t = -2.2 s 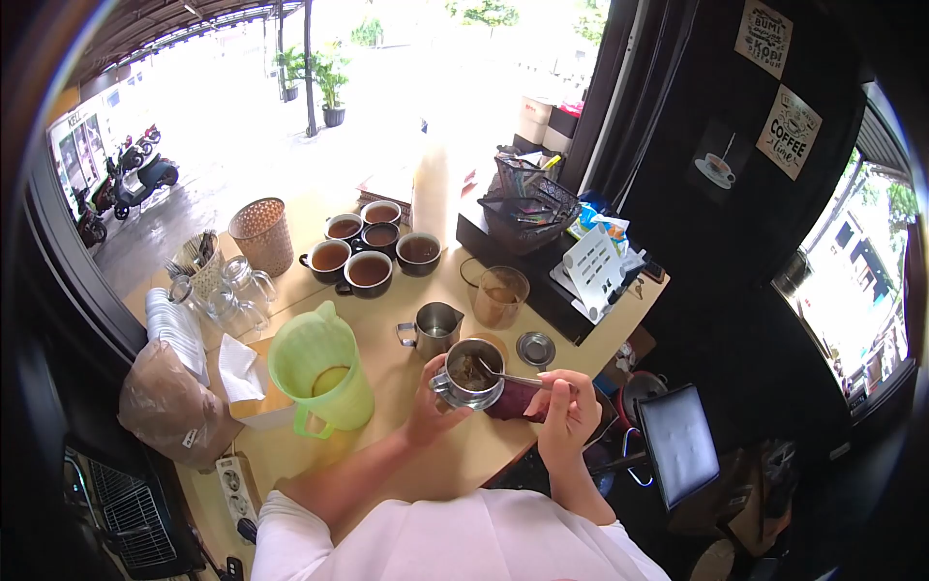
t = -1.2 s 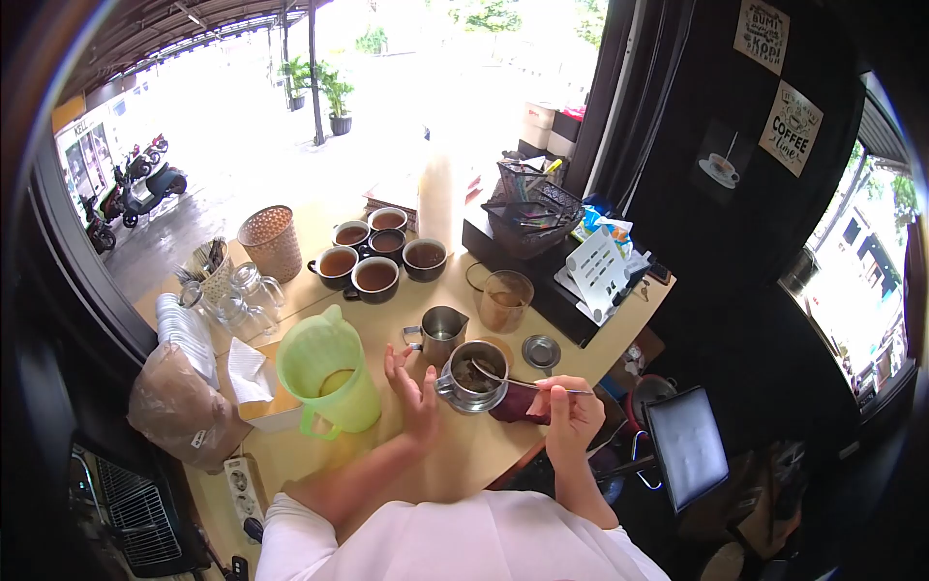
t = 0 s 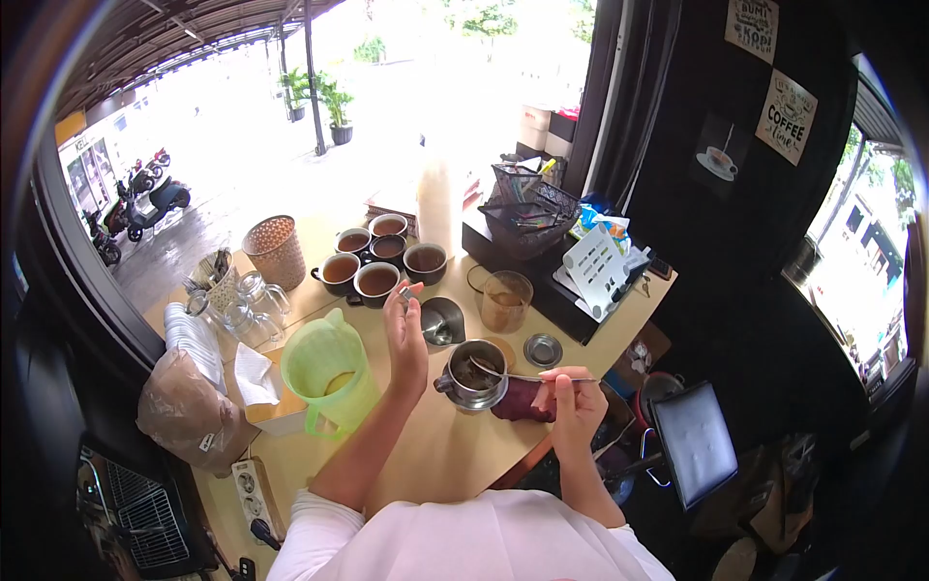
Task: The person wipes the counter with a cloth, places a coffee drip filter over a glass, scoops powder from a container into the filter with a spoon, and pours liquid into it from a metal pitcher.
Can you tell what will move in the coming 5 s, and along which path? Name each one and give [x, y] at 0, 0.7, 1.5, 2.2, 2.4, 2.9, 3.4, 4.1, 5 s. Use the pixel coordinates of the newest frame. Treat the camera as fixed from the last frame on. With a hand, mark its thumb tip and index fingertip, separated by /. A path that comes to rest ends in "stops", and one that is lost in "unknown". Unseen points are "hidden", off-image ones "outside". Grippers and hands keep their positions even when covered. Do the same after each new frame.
small steel pitcher: [440, 321] [450, 314] [466, 316] [467, 316] [465, 314] [469, 316] stops
left hand: [411, 304]/[417, 287] [427, 282]/[440, 269] [454, 297]/[465, 291] [454, 298]/[463, 289] [444, 293]/[456, 279] [448, 298]/[463, 287] [459, 303]/[468, 294] [464, 306]/[474, 296] [462, 307]/[475, 299]
right hand: [562, 375]/[546, 376] [538, 383]/[531, 383] [538, 383]/[530, 382] [542, 382]/[536, 383] [542, 381]/[539, 379] [516, 390]/[510, 377] [516, 386]/[512, 373] [518, 385]/[516, 374] [511, 388]/[514, 376]

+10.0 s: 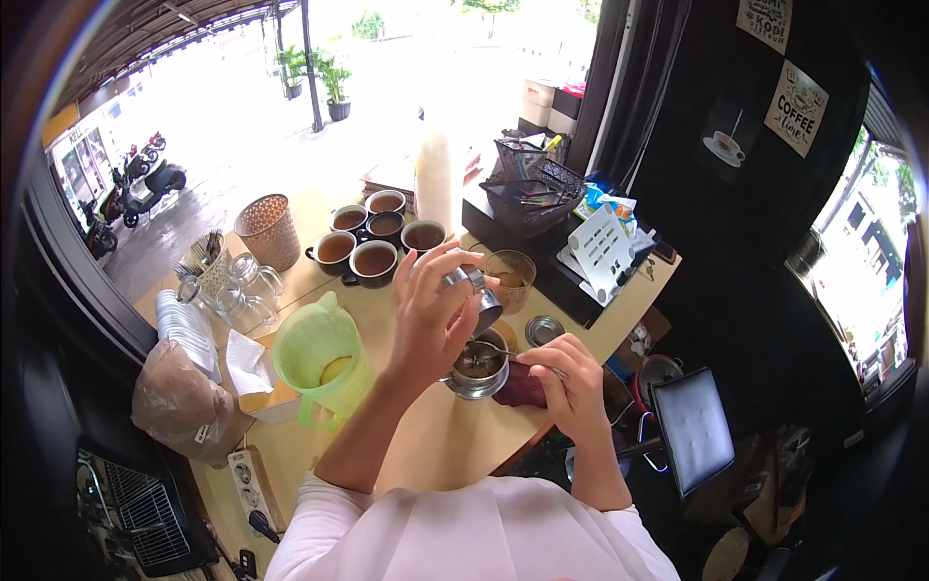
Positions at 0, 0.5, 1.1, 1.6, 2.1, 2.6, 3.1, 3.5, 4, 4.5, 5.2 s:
metal spoon: [515, 356] [525, 354] [534, 352] [531, 352] stops
small steel pitcher: [479, 301] [468, 306] [432, 302] [426, 329] [424, 341] [426, 344] [425, 344] [426, 346] [420, 339] [404, 339] [382, 334]
left hand: [471, 300]/[486, 287] [446, 284]/[455, 257] [383, 287]/[393, 265] [384, 320]/[391, 301] [387, 345]/[388, 327] [399, 359]/[397, 339] [399, 380]/[395, 358] [403, 394]/[402, 382] [304, 441]/[313, 437] [298, 406]/[316, 421] [273, 388]/[285, 415]
right hand: [526, 369]/[525, 360] [541, 364]/[537, 357] [568, 349]/[559, 347] [551, 359]/[548, 350] [535, 365]/[537, 348] [491, 416]/[498, 408] [408, 419]/[404, 383] [373, 382]/[390, 347] [376, 372]/[384, 356] [403, 365]/[409, 373] [392, 362]/[389, 370]

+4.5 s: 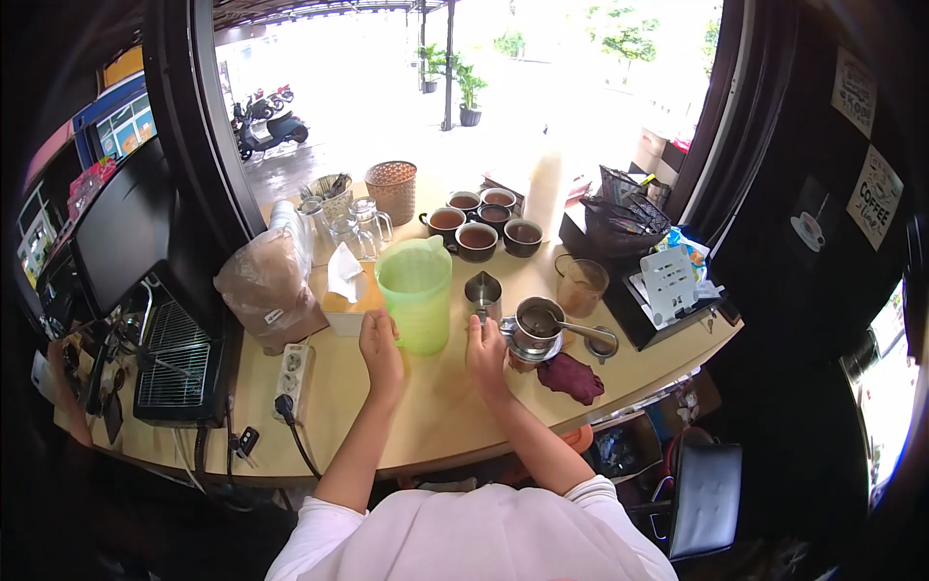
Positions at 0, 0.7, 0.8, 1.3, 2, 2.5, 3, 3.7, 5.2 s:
small steel pitcher: [483, 298] [468, 283] [465, 281] [461, 283] [463, 294] [463, 300] [465, 303] stops
green plastic jug: [414, 295] [405, 298] [405, 301] [404, 311] [400, 316] [401, 320] stops
left hand: [379, 308]/[388, 327] [363, 291]/[363, 315] [363, 291]/[363, 316] [356, 293]/[359, 315] [353, 293]/[351, 321] stops
right hand: [475, 317]/[476, 329] [469, 306]/[463, 315] [467, 304]/[458, 313] [464, 306]/[453, 317] [467, 316]/[456, 330] [470, 321]/[456, 336] unknown

